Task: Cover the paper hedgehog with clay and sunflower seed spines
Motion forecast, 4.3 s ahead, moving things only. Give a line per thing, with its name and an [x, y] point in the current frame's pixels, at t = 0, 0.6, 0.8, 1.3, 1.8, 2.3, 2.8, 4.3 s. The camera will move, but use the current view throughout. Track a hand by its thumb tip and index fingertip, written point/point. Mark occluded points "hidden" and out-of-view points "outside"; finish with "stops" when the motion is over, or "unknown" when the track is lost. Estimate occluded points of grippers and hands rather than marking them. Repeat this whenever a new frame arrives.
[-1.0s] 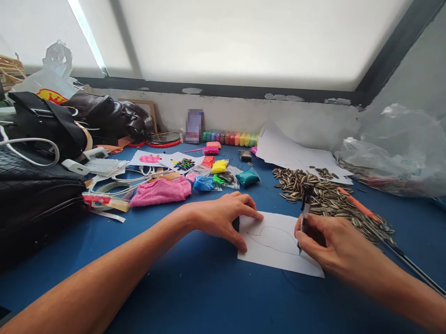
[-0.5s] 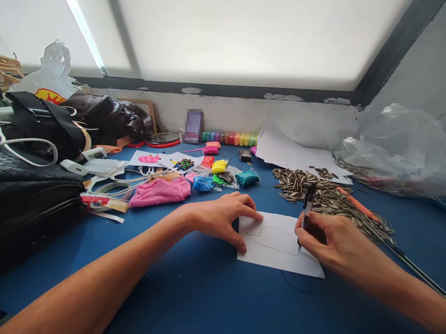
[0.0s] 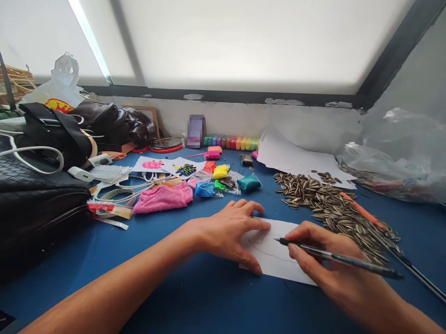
black pen: [336, 258] [325, 251] [314, 252] [314, 252] [316, 254] [341, 262] [351, 273] [309, 234]
left hand: [262, 277]/[274, 231] [270, 285]/[277, 223] [271, 285]/[277, 223] [270, 283]/[275, 222] [269, 278]/[276, 222] [269, 278]/[275, 222] [255, 225]/[253, 222] [253, 219]/[256, 218]
right hand: [289, 243]/[285, 248] [283, 240]/[287, 253] [277, 240]/[277, 251] [278, 240]/[278, 250] [280, 241]/[285, 257] [291, 247]/[298, 266] [307, 250]/[295, 250] [275, 228]/[274, 239]

